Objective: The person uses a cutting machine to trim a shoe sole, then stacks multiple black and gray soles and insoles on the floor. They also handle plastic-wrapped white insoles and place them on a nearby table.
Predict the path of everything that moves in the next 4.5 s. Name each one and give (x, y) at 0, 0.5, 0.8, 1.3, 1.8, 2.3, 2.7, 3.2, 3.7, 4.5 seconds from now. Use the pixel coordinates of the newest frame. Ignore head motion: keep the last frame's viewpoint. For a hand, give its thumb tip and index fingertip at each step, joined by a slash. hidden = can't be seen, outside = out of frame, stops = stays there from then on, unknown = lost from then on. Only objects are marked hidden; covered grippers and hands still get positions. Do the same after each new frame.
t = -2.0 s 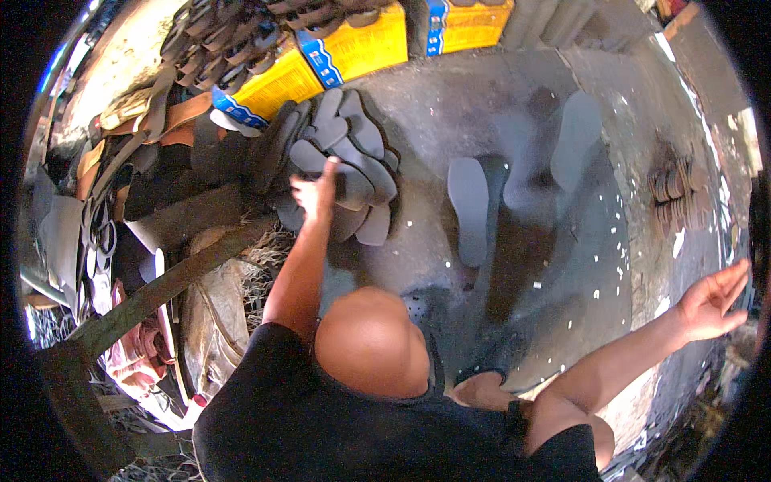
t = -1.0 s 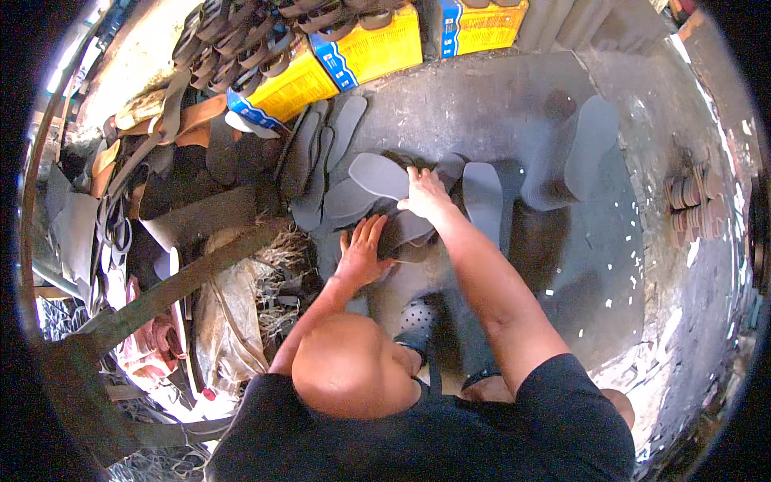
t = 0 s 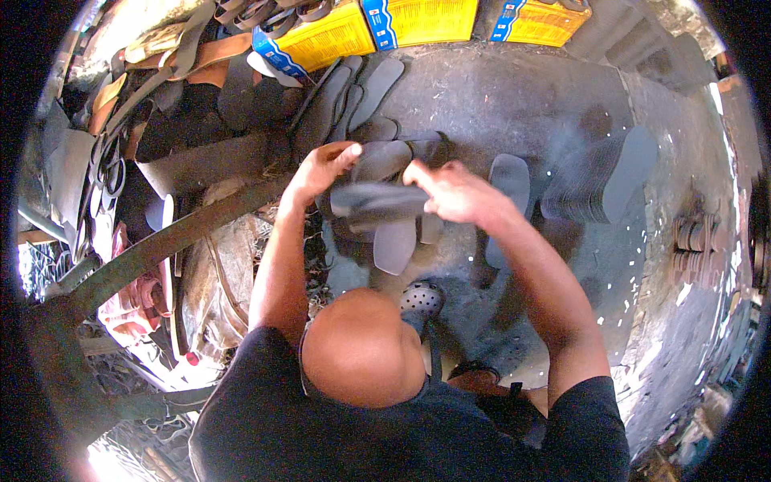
stack of gray soles: (508, 193) (508, 193) (508, 193) (508, 193) (508, 193) (508, 193) (512, 194) (517, 195) (514, 209) (523, 207)
bunch of dark gray soles: (379, 202) (378, 253) (372, 253) (382, 258) (387, 259) (388, 258) (518, 191) hidden hidden hidden
small bunch of gray soles: (376, 163) (375, 164) (385, 151) (395, 158) (395, 158) (399, 155) (398, 169) (411, 188) (398, 170) hidden
bunch of gray insoles: (334, 102) (334, 102) (334, 102) (334, 102) (334, 102) (334, 102) (334, 102) (334, 102) (334, 102) (357, 93)
left hand: (365, 157)/(356, 151) (355, 181)/(343, 155) (357, 167)/(356, 146) (391, 217)/(383, 190) (395, 228)/(399, 198) (378, 165)/(361, 130) (392, 202)/(362, 167) (416, 234)/(382, 203) (374, 220)/(365, 179) (341, 135)/(322, 80)
right hand: (432, 210)/(415, 182) (424, 278)/(417, 238) (404, 280)/(412, 250) (411, 273)/(415, 230) (424, 276)/(422, 237) (408, 282)/(408, 230) (514, 213)/(530, 206) (483, 210)/(521, 188) (408, 222)/(419, 175) (525, 237)/(562, 234)

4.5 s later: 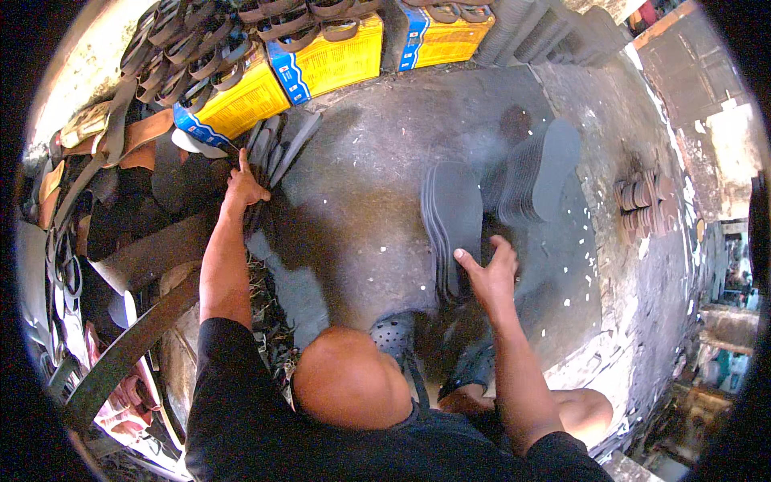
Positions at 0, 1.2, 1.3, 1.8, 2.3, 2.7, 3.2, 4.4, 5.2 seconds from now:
stack of gray soles: (453, 227) (443, 225) (443, 225) (443, 225) (420, 233) (461, 220) (459, 220) (455, 220) (432, 214)
bunch of gray insoles: (272, 157) (335, 227) (336, 207) (342, 257) (412, 210) hidden hidden hidden hidden
left hand: (267, 199)/(239, 147) (286, 215)/(253, 195) (289, 215)/(282, 188) (345, 291)/(329, 226) (265, 202)/(251, 193) (304, 203)/(319, 180) (321, 170)/(294, 149) (318, 207)/(324, 187) (439, 221)/(467, 201)
right hand: (462, 254)/(498, 240) (357, 236)/(351, 207) (355, 241)/(358, 192) (345, 271)/(355, 230) (423, 243)/(454, 215) (473, 235)/(504, 222) (468, 237)/(490, 224) (464, 235)/(481, 228) (481, 225)/(454, 224)

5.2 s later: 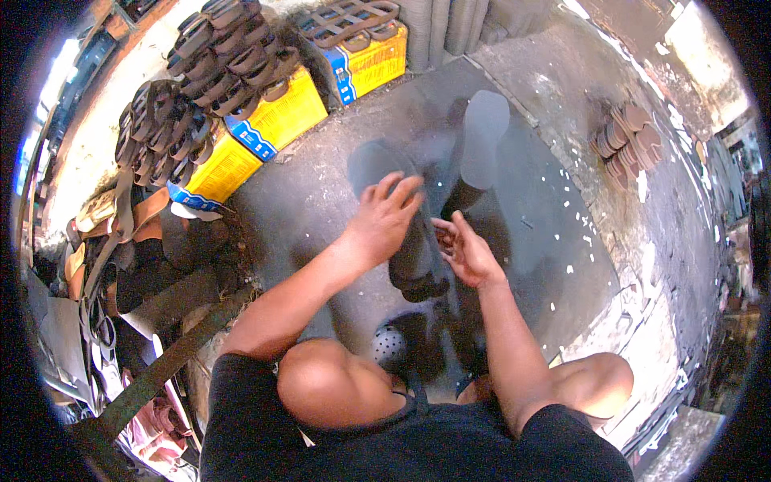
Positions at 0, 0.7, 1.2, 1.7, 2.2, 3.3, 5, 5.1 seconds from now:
stack of gray soles: (398, 217) (348, 258) (348, 248) (355, 241) (363, 254) (357, 245) stops
left hand: (399, 220)/(419, 195) (300, 258)/(289, 264) (326, 260)/(290, 246) (333, 279)/(302, 253) (332, 270)/(302, 264) (335, 282)/(316, 264) (367, 291)/(303, 276) (367, 288)/(300, 273)
right hand: (450, 216)/(428, 222) (386, 255)/(415, 239) (379, 242)/(392, 219) (403, 258)/(426, 202) (401, 244)/(426, 228) (404, 260)/(423, 205) (370, 275)/(407, 221) (372, 275)/(408, 223)

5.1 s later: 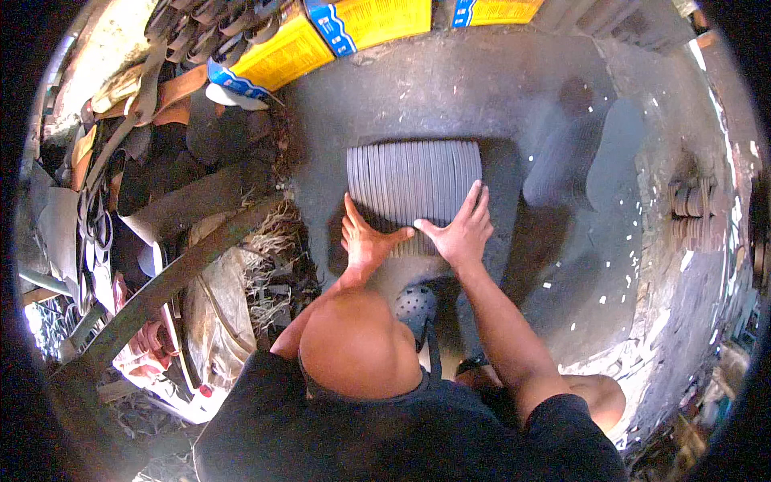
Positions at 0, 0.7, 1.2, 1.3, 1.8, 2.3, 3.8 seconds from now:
stack of gray soles: (413, 189) (413, 192) (405, 183) (402, 189) (451, 13) (628, 192) (586, 171)
stack of gray soles: (594, 157) (594, 157) (594, 157) (594, 157) (594, 157) (594, 157) (611, 150)
left hand: (411, 235)/(342, 195) (395, 237)/(342, 191) (381, 228)/(344, 183) (383, 234)/(354, 190) (195, 55)/(234, 26) (658, 227)/(666, 197) (640, 153)/(635, 124)
right hand: (422, 223)/(483, 183) (438, 219)/(484, 181) (440, 214)/(480, 175) (436, 215)/(474, 177) (546, 97)/(600, 65) (614, 222)/(594, 199) (593, 197)/(575, 192)

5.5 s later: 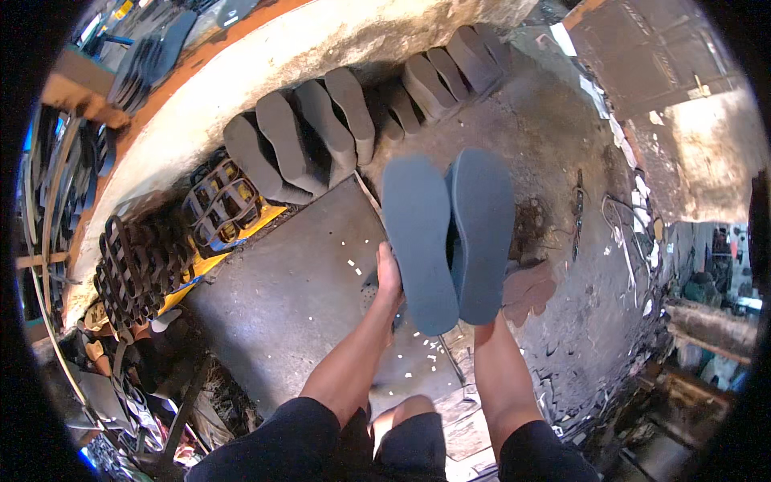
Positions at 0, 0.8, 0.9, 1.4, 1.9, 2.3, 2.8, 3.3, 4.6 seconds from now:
stack of gray soles: (481, 233) (438, 131) (434, 132) (441, 135) (433, 132) (423, 109) (412, 106) (407, 98) (425, 83)
stack of gray soles: (419, 241) (387, 150) (384, 151) hidden hidden hidden (367, 124) (371, 108) (389, 96)
left hand: (386, 246)/(401, 243) (371, 148)/(381, 139) (367, 147)/(377, 137) unknown
right hand: (484, 255)/(467, 252) (439, 111)/(429, 119) (432, 110)/(422, 119) (431, 111)/(422, 118) (435, 128)/(425, 132) (427, 102)/(412, 103) (431, 104)/(414, 105) (417, 61)/(425, 70) (505, 192)/(515, 189)

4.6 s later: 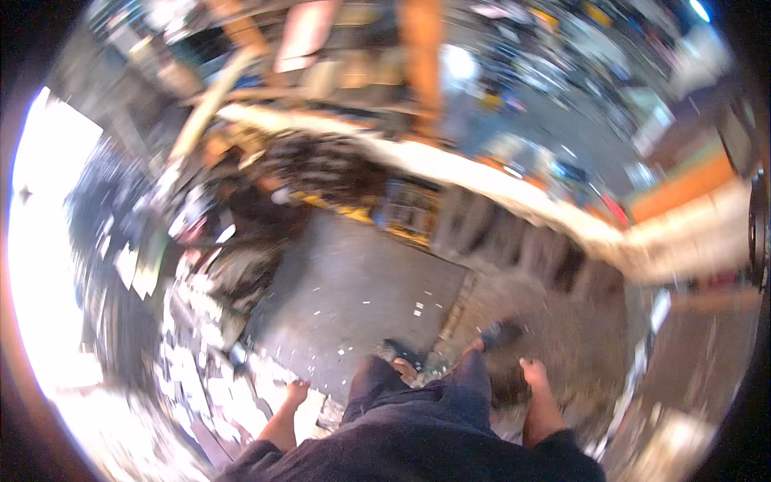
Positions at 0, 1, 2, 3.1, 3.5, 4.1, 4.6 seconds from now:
metal sole cutting dies: hidden (170, 181) (268, 224) (336, 171) (366, 208) (404, 205) (410, 205)
left hand: (312, 383)/(303, 380) (291, 394)/(297, 399) (208, 320)/(212, 320) (254, 371)/(253, 373) (242, 354)/(244, 355) (283, 392)/(281, 395) (283, 376)/(283, 379)
right hand: (518, 360)/(524, 364) (195, 187)/(199, 179) (279, 233)/(284, 231) (331, 176)/(344, 170) (370, 210)/(372, 200) (407, 201)/(400, 192) (346, 180)/(340, 174)

